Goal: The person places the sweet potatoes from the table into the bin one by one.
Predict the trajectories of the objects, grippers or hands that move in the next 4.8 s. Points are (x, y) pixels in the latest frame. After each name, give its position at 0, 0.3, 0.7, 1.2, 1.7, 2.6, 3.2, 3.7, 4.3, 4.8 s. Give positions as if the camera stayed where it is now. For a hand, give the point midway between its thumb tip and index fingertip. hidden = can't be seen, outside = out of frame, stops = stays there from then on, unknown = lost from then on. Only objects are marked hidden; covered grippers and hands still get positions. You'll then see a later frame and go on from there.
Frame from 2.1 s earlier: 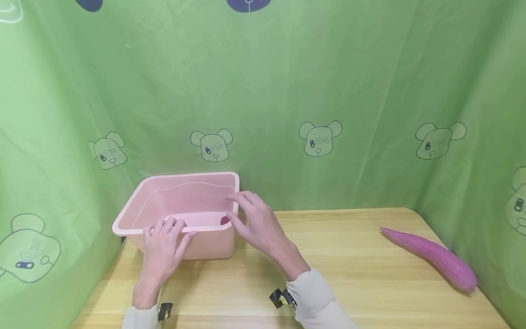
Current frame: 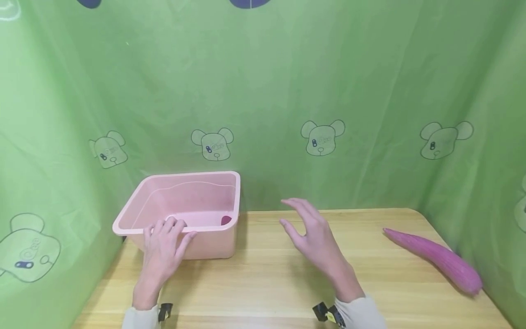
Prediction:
right hand: (294, 210) (302, 207) (311, 206) (320, 204) (330, 202) (348, 199) (360, 198) (370, 198) (386, 198) (399, 200)

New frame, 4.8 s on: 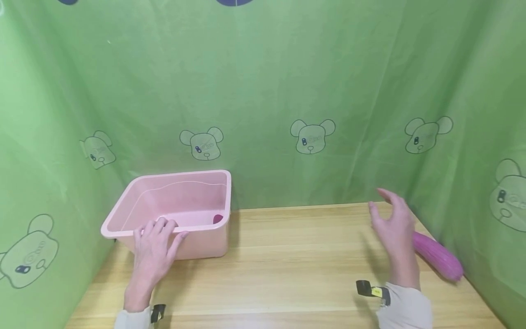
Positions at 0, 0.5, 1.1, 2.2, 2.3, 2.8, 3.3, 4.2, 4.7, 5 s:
long purple sweet potato: (422, 244) (422, 244) (422, 244) (422, 244) (422, 244) (422, 244) (419, 242) (418, 241) (416, 234) (413, 232)
right hand: (386, 195) (394, 197) (404, 203) (427, 219) (429, 222) (431, 228) (434, 240) (435, 241) (428, 232) (425, 228)

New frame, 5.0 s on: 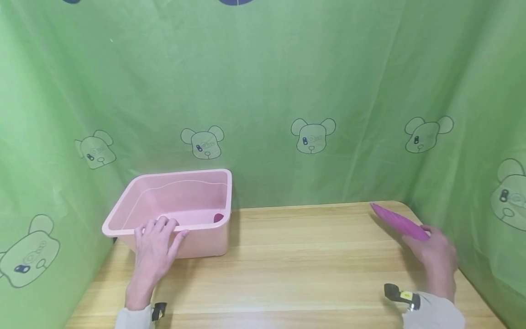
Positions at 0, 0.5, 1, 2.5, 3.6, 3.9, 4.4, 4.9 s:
long purple sweet potato: (414, 231) (404, 227) (398, 219) (381, 205) (365, 201) (361, 201) (355, 201) (348, 201)
right hand: (425, 227) (416, 223) (410, 217) (395, 206) (380, 202) (377, 202) (371, 202) (364, 202)

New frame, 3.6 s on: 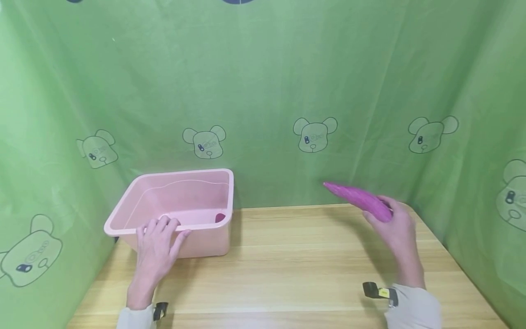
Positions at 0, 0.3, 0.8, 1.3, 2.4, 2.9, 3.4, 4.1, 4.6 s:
long purple sweet potato: (368, 202) (364, 202) (358, 202) (351, 202) (338, 201) (334, 200) (330, 200) (323, 199) (319, 199)
right hand: (383, 202) (379, 203) (374, 203) (366, 202) (355, 202) (351, 202) (348, 200) (340, 200) (337, 200)

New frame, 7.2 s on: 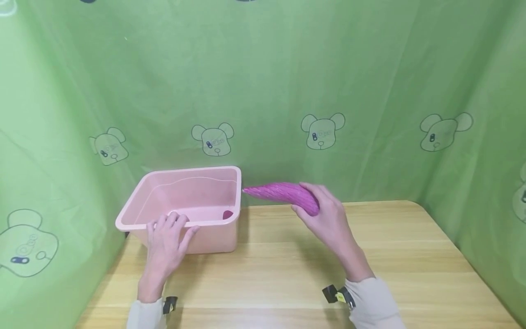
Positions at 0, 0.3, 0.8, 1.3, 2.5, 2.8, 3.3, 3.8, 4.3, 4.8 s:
long purple sweet potato: (290, 193) (285, 190) (275, 186) (264, 181) (244, 177) (238, 178) (230, 179) (225, 181) (219, 182) (216, 184)
right hand: (309, 194) (304, 191) (295, 187) (284, 182) (264, 178) (258, 178) (250, 178) (246, 180) (240, 182) (235, 184)

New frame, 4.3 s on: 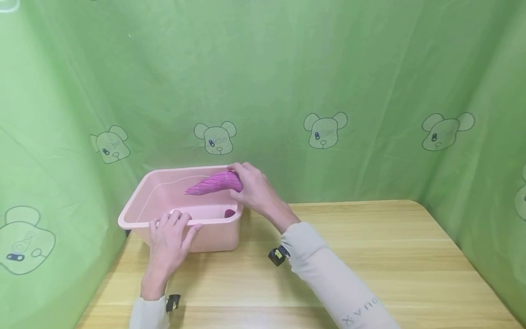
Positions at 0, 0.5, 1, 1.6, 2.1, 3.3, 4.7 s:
long purple sweet potato: (222, 181) (218, 183) (217, 183) (213, 187) (210, 198) (209, 204) (211, 204)
right hand: (243, 180) (238, 183) (236, 181) (231, 185) (229, 190) (221, 196) (228, 198)

